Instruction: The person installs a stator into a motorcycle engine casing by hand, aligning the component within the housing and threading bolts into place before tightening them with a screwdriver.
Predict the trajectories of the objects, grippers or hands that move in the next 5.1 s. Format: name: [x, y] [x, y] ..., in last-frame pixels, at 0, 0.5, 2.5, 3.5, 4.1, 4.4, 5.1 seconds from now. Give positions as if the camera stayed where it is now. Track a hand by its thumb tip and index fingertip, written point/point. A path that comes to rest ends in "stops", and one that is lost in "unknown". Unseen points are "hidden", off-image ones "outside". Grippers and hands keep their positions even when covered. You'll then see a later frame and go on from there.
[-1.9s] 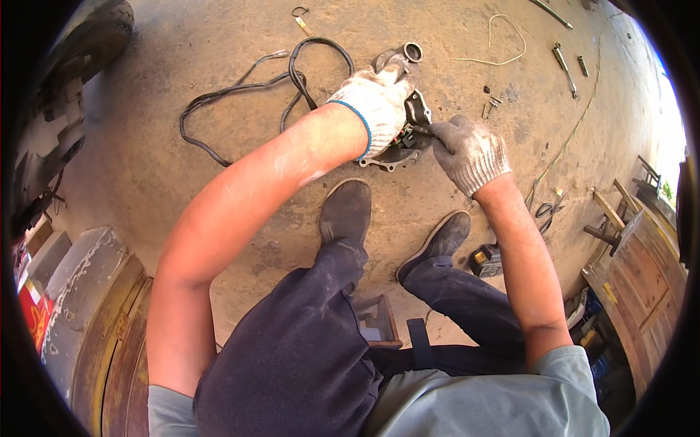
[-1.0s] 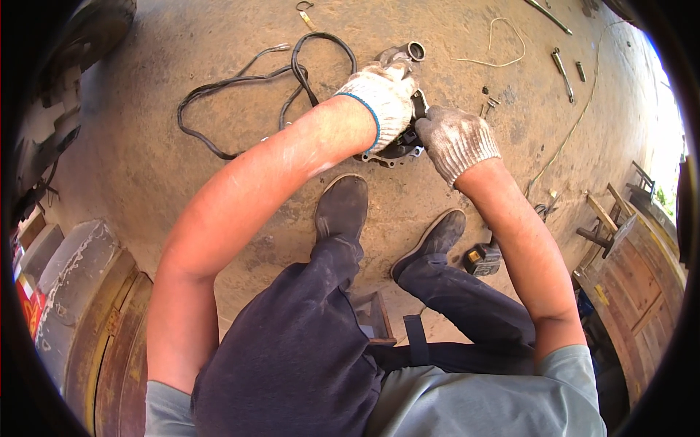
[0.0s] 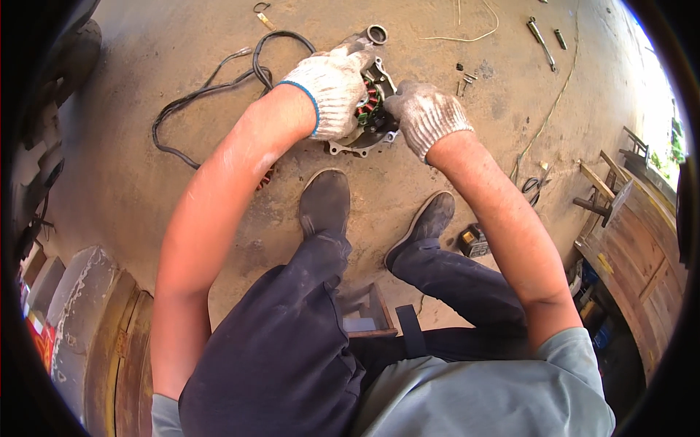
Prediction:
metal engine casing with stator: [369, 109] [366, 107] [369, 106] [364, 103] [366, 104] [368, 104] [355, 103]
socket driver with extension: [390, 107] [391, 106] [391, 108] [494, 123] [477, 78] [461, 97] [389, 179]
left hand: [347, 117]/[346, 93] [348, 114]/[347, 89] [346, 116]/[344, 94] [344, 123]/[353, 96] [343, 123]/[355, 94] [344, 121]/[356, 94] [366, 212]/[375, 182]
right hand: [402, 110]/[401, 110] [406, 108]/[397, 90] [402, 110]/[414, 103] [484, 116]/[483, 112] [468, 83]/[473, 77] [469, 81]/[475, 81] [369, 198]/[368, 210]

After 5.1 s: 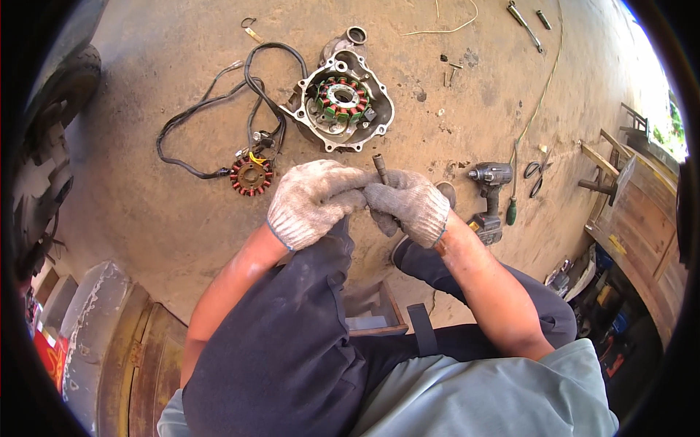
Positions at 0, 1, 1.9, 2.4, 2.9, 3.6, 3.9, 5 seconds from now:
metal engine casing with stator: [341, 102] [341, 102] [356, 103] stops
socket driver with extension: [382, 172] [368, 175] [392, 121] [376, 116] [372, 115] stops
small steel bolt: hidden [349, 173] [371, 120] [358, 121] hidden hidden hidden hidden
left hand: [361, 204]/[367, 174] [342, 173]/[347, 161] [330, 114]/[345, 86] [333, 111]/[345, 90] [337, 103]/[345, 89] [337, 98]/[344, 91] [336, 97]/[343, 91] [341, 99]/[341, 96]
right hand: [363, 191]/[364, 204] [379, 187]/[377, 169] [409, 126]/[402, 115] [395, 120]/[387, 113] [390, 116]/[383, 110] [382, 114]/[376, 108] [376, 118]/[363, 103] [393, 114]/[376, 107]

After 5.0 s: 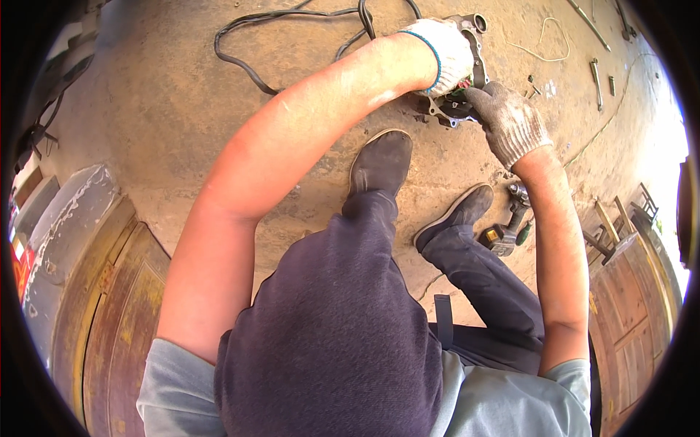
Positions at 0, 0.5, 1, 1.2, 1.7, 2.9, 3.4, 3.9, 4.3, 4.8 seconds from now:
socket driver with extension: [463, 102] [472, 77] [477, 76] [471, 72] [473, 76] [483, 111] [481, 111] [483, 111] [481, 113] [474, 110]
left hand: [443, 72]/[440, 69] [438, 79]/[448, 67] [437, 81]/[448, 67] [436, 79]/[453, 66] [437, 76]/[452, 64] [448, 76]/[451, 66] [442, 77]/[453, 64] [444, 77]/[448, 68] [443, 78]/[446, 70] [440, 79]/[442, 74]
right hand: [488, 108]/[474, 94] [492, 100]/[475, 94] [496, 99]/[476, 87] [493, 94]/[476, 85] [498, 95]/[479, 87] [492, 113]/[500, 106] [492, 121]/[504, 111] [496, 116]/[507, 119] [494, 115]/[504, 111] [488, 121]/[498, 121]

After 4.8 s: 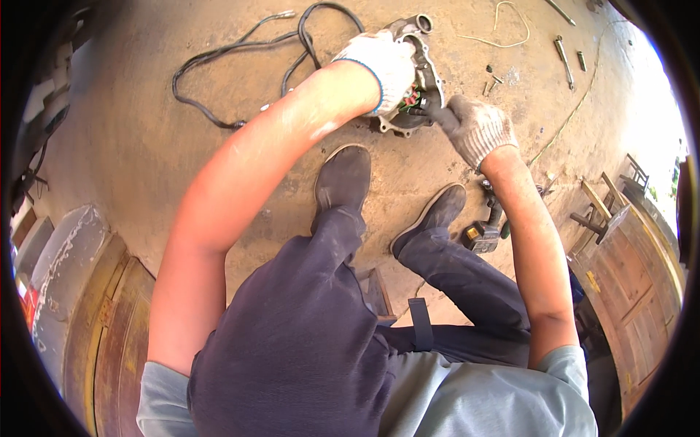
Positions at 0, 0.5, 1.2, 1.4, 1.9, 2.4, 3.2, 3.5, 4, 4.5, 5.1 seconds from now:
socket driver with extension: [430, 111] [441, 107] [431, 94] [430, 96] [430, 96] [439, 93] [438, 92] [435, 95] [441, 92] [427, 110] [432, 113]
left hand: [388, 87]/[392, 80] [381, 99]/[399, 81] [379, 100]/[396, 83] [380, 99]/[397, 81] [383, 94]/[397, 79] [384, 96]/[397, 81] [384, 93]/[398, 80] [385, 93]/[398, 79] [387, 89]/[398, 81] stops
right hand: [445, 120]/[458, 119] [448, 112]/[451, 113] [446, 100]/[443, 95] [448, 104]/[444, 88] [446, 99]/[455, 92] [443, 96]/[453, 82] [451, 94]/[458, 85] [442, 94]/[452, 96] [460, 91]/[465, 87] [445, 114]/[440, 108] [450, 123]/[451, 104]

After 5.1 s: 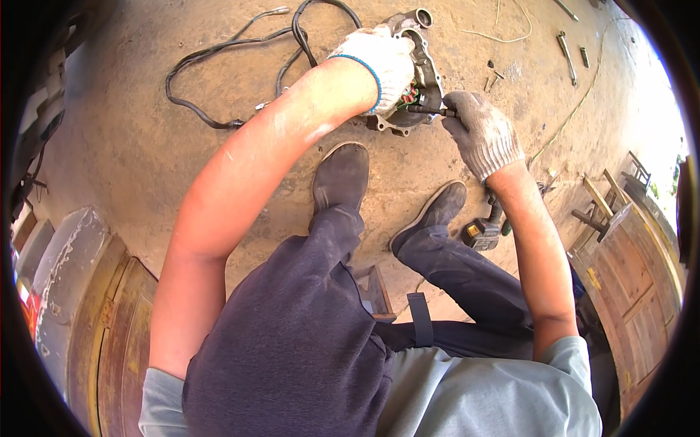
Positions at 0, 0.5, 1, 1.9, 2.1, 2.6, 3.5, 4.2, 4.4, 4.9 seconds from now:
metal engine casing with stator: [413, 87] [414, 87] [414, 86] [413, 85] [413, 85] [409, 86] [409, 83] [384, 78] [381, 79] [373, 84]
socket driver with extension: [431, 110] [425, 109] [425, 110] [439, 110] [437, 110] [423, 109] [437, 157] [465, 70] stops
left hand: [387, 82]/[392, 75] [387, 82]/[391, 76] [387, 81]/[390, 74] [383, 85]/[393, 78] [384, 83]/[394, 76] [382, 86]/[393, 77] [383, 78]/[401, 47] [351, 77]/[330, 55] [348, 77]/[329, 56] [341, 85]/[331, 49]
right hand: [450, 120]/[451, 101] [451, 118]/[461, 103] [448, 114]/[461, 110] [445, 118]/[458, 108] [448, 113]/[457, 110] [436, 113]/[449, 113] [444, 157]/[446, 148] [384, 107]/[388, 94] [376, 111]/[379, 100] [380, 101]/[378, 88]

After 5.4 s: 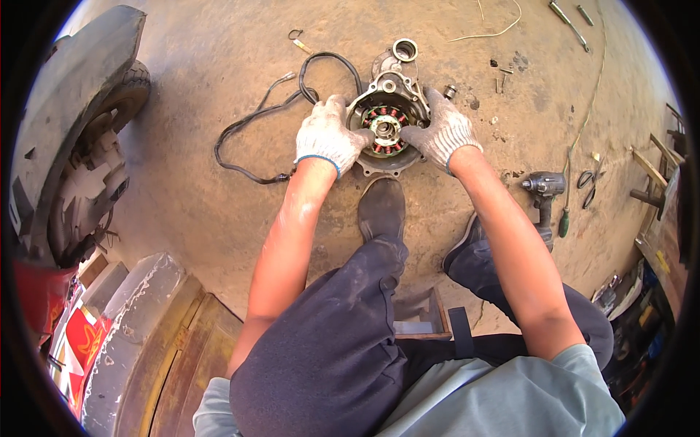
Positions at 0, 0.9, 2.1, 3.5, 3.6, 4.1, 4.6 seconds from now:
metal engine casing with stator: [386, 123] [408, 147] [398, 151] [397, 149] [399, 149] [378, 149] [396, 148]
left hand: [367, 133]/[341, 102] [354, 110]/[347, 111] [352, 72]/[360, 85] [364, 124]/[357, 116] [363, 123]/[355, 113] [344, 116]/[347, 114] [359, 115]/[352, 117]
right hand: [408, 126]/[431, 90] [429, 134]/[425, 112] [420, 135]/[412, 110] [420, 130]/[421, 113] [419, 130]/[421, 114] [454, 115]/[454, 114] [558, 213]/[566, 207]

